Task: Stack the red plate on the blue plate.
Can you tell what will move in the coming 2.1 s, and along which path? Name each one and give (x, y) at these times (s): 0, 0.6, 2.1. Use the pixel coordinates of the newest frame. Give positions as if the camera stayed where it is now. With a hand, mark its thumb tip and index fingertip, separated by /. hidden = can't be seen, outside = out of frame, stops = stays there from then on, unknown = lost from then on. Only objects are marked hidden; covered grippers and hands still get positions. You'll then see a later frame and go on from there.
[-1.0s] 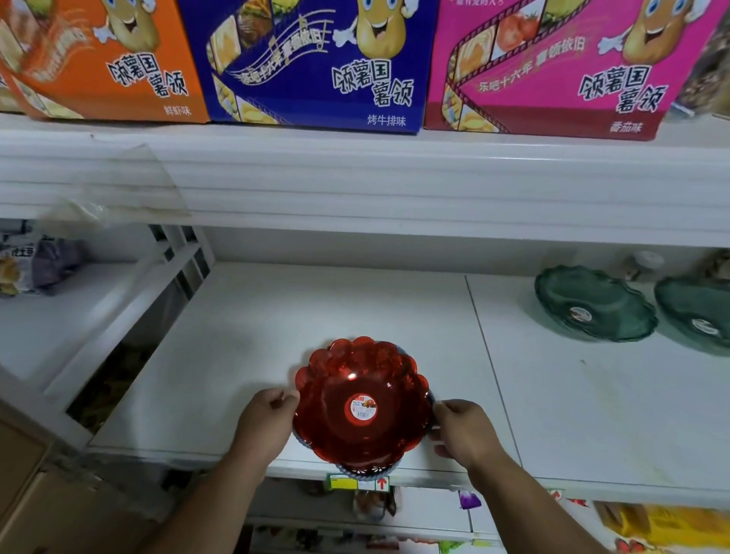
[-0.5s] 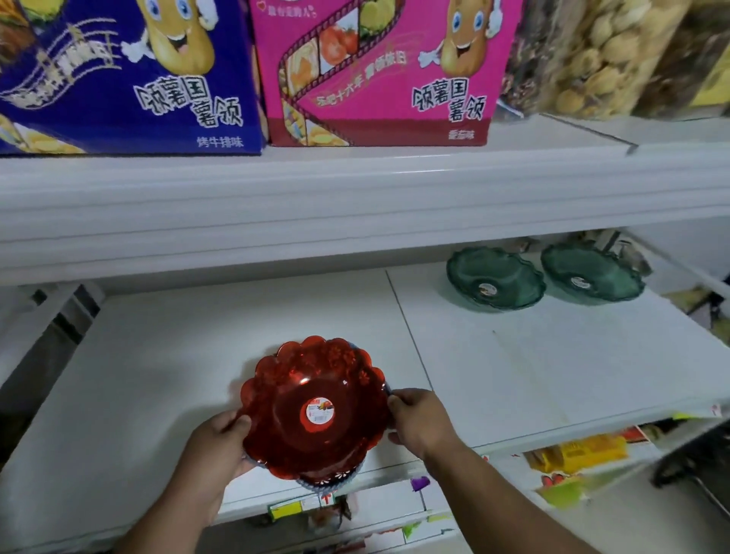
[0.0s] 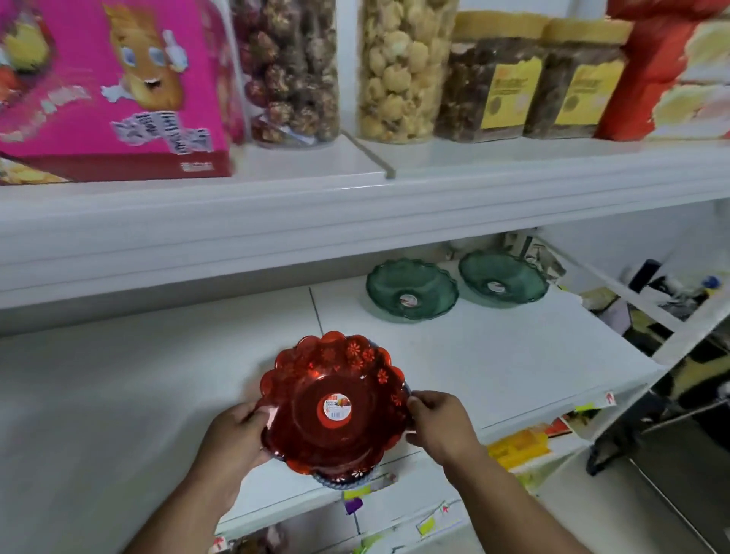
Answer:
red scalloped plate and blue plate stack: (334, 408) (476, 399) (480, 371)
left hand: (266, 410)/(279, 403) (412, 404)/(418, 397) (429, 377)/(431, 372)
right hand: (413, 403)/(406, 420) (545, 388)/(539, 401) (536, 362)/(532, 374)

